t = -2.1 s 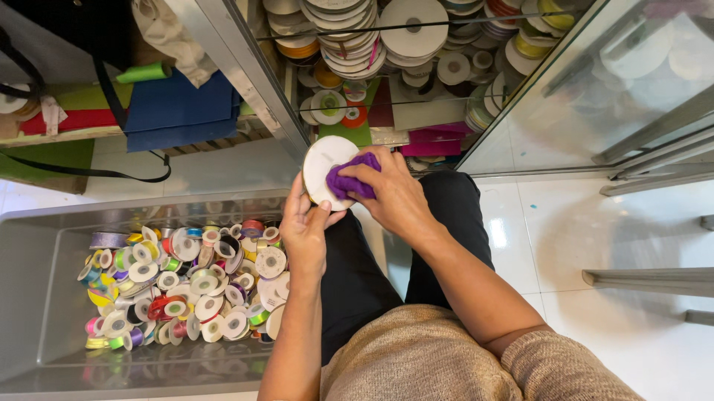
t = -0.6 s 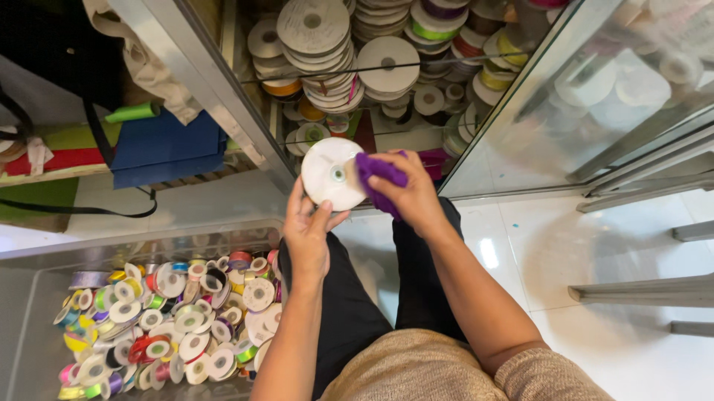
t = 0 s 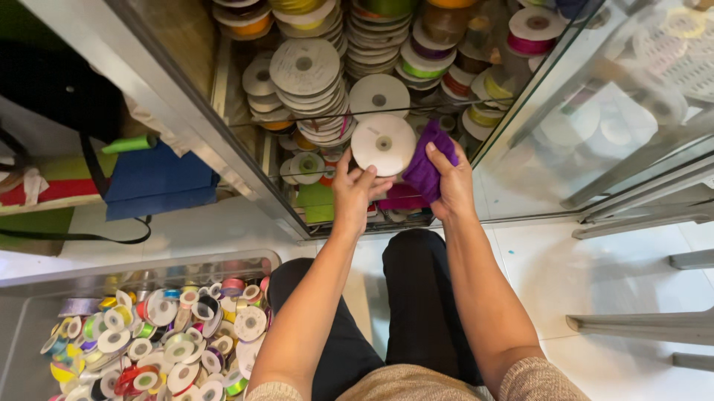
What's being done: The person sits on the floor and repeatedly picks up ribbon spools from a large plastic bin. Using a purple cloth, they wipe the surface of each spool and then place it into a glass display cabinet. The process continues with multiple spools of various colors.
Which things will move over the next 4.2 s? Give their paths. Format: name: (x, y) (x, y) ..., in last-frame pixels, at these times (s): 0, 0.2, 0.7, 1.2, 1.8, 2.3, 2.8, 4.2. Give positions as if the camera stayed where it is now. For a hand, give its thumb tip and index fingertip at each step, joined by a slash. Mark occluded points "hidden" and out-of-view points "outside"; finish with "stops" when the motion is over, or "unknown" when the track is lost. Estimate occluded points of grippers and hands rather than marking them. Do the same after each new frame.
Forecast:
purple cloth: (428, 162) (429, 151) (418, 146) (403, 140) (366, 231) (370, 244) (366, 241) (332, 258)
white ribbon spool: (383, 144) (383, 129) (382, 118) (373, 104) stops
left hand: (372, 167)/(350, 150) (374, 149)/(351, 139) (376, 138)/(351, 131) (380, 159)/(365, 134) (314, 232)/(310, 209) (238, 272)/(238, 254) (225, 322)/(230, 318) (259, 375)/(257, 383)
right hand: (426, 142)/(435, 137) (428, 132)/(437, 126) (416, 124)/(425, 121) (406, 115)/(417, 113) (362, 214)/(370, 201) (363, 228)/(370, 213) (362, 226)/(370, 213) (329, 240)/(334, 238)

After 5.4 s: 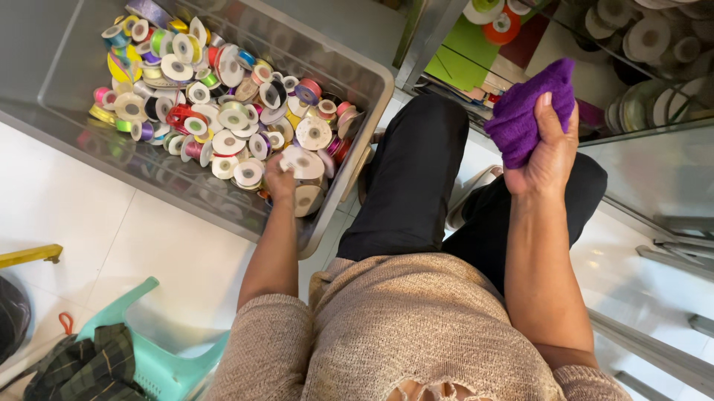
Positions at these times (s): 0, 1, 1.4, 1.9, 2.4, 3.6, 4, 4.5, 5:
purple cloth: (529, 114) (518, 107) (546, 87) (515, 105) (571, 94) (559, 105) (558, 117) (585, 97) (556, 116)
white ribbon spool with printed label: (302, 165) (422, 92) (483, 103) (501, 78) (504, 116) (521, 125) (529, 95) (532, 126) (528, 103)
left hand: (293, 167)/(283, 153) (397, 117)/(387, 85) (452, 128)/(447, 87) (466, 110)/(466, 64) (468, 139)/(467, 96) (497, 141)/(506, 98) (490, 118)/(493, 73) (498, 142)/(506, 101) (489, 123)/(494, 79)
right hand: (544, 97)/(553, 87) (494, 107)/(526, 70) (519, 101)/(548, 65) (495, 128)/(505, 95) (545, 111)/(570, 78) (537, 131)/(552, 98) (538, 137)/(552, 108) (559, 122)/(575, 92) (539, 139)/(550, 112)

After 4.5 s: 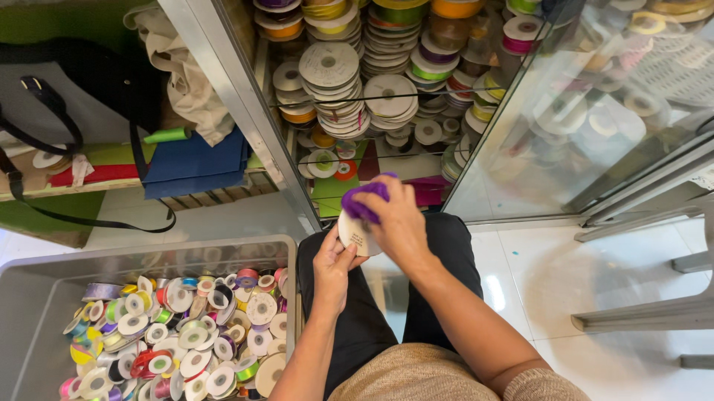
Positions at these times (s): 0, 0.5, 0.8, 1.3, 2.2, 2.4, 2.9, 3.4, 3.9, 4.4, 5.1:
purple cloth: (366, 199) (362, 216) (368, 192) (367, 218) (361, 219) (401, 181) (380, 214) (373, 185) (387, 167) (379, 177) (396, 179)
white ribbon spool with printed label: (363, 226) (346, 217) (363, 214) (345, 218) (351, 205) (371, 201) (369, 193) (374, 162) (386, 164) (398, 169) (373, 176)
left hand: (353, 245)/(343, 220) (336, 240)/(324, 214) (351, 234)/(339, 208) (336, 241)/(322, 217) (340, 227)/(329, 200) (359, 225)/(346, 201) (358, 218)/(346, 192) (361, 194)/(346, 163) (376, 193)/(363, 165) (370, 201)/(375, 181) (360, 199)/(348, 174)
right hand: (366, 218)/(357, 201) (366, 232)/(355, 216) (371, 210)/(359, 193) (370, 233)/(360, 217) (366, 236)/(353, 217) (397, 193)/(392, 175) (381, 229)/(370, 212) (375, 194)/(360, 182) (377, 183)/(373, 166) (376, 187)/(366, 175) (394, 186)/(385, 175)

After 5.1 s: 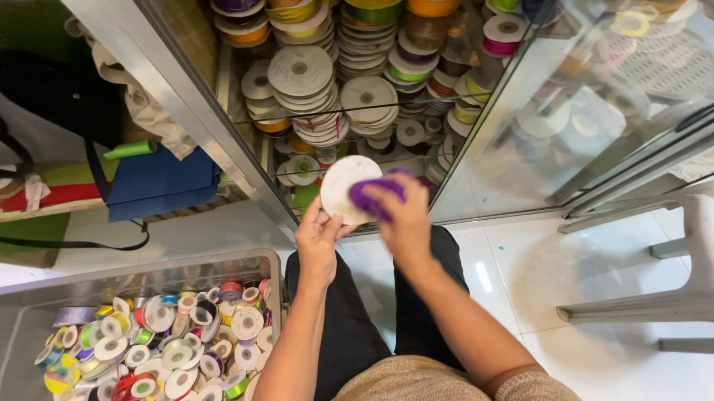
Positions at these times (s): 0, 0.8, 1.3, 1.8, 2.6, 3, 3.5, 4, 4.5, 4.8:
purple cloth: (376, 196) (371, 175) (369, 177) (403, 159) (405, 120) (400, 122) (392, 151) (351, 185) (285, 239) (245, 296)
white ribbon spool with printed label: (353, 189) (372, 173) (380, 166) (378, 148) (369, 105) (366, 98) stops
left hand: (340, 215)/(326, 189) (362, 198)/(352, 171) (363, 191)/(360, 170) (367, 167)/(356, 149) (361, 125)/(347, 121) (361, 125)/(354, 122) (363, 140)/(348, 128) (329, 192)/(325, 176) (248, 271)/(243, 259) (219, 324)/(214, 316)
right hand: (374, 203)/(364, 193) (365, 190)/(360, 174) (371, 187)/(358, 174) (396, 165)/(393, 149) (404, 103)/(408, 100) (399, 104)/(404, 101) (391, 131)/(396, 129) (347, 171)/(352, 164) (269, 230)/(273, 214) (224, 295)/(225, 277)

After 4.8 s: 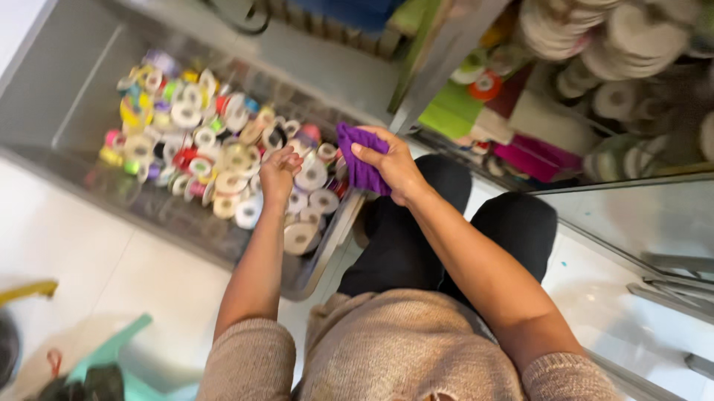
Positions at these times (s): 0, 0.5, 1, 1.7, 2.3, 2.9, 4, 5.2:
purple cloth: (363, 159) (329, 176) (329, 182) (360, 136) (421, 123) (441, 126) (484, 146) (516, 155)
white ribbon spool with orange mark: (300, 237) (300, 237) (299, 236) (356, 148) (412, 119) (453, 141) (502, 125) (551, 140)
left hand: (293, 158)/(291, 147) (301, 215)/(297, 207) (306, 230)/(304, 224) (331, 151)/(320, 132) (361, 127)/(358, 101) (396, 141)/(393, 112) (423, 127)/(419, 90) (456, 130)/(460, 92)
right hand: (347, 146)/(353, 126) (309, 171)/(314, 156) (309, 179)/(313, 163) (355, 151)/(354, 129) (412, 139)/(416, 114) (431, 147)/(435, 119) (471, 168)/(473, 145) (496, 171)/(503, 148)

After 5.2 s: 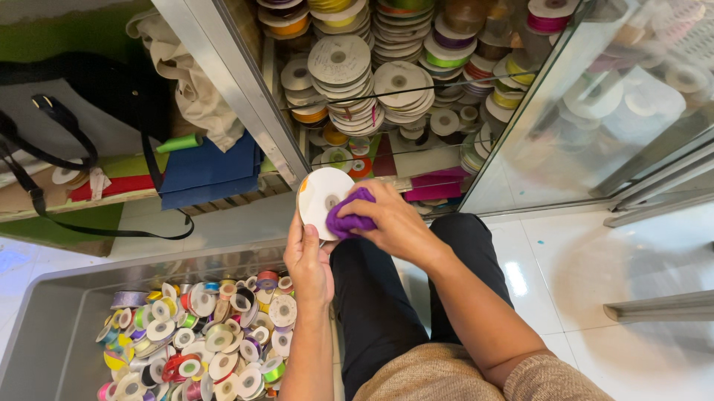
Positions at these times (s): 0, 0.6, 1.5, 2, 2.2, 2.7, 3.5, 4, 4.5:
purple cloth: (351, 214) (375, 180) (371, 154) (357, 189) (376, 158) (350, 185) (347, 184) (378, 145) (353, 191)
white ribbon spool with orange mark: (330, 203) (358, 210) (355, 191) (334, 176) (347, 182) (338, 172) (337, 170) (352, 180) (339, 175)
left hand: (307, 224)/(299, 200) (337, 227)/(331, 204) (329, 207)/(324, 183) (308, 196)/(303, 172) (319, 201)/(315, 178) (311, 193)/(307, 170) (310, 192)/(307, 169) (322, 199)/(319, 175) (312, 198)/(308, 173)
right hand: (349, 231)/(339, 216) (370, 195)/(364, 174) (367, 173)/(362, 150) (357, 204)/(347, 188) (374, 172)/(367, 157) (355, 203)/(339, 187) (355, 202)/(336, 187) (373, 157)/(366, 143) (359, 209)/(340, 195)

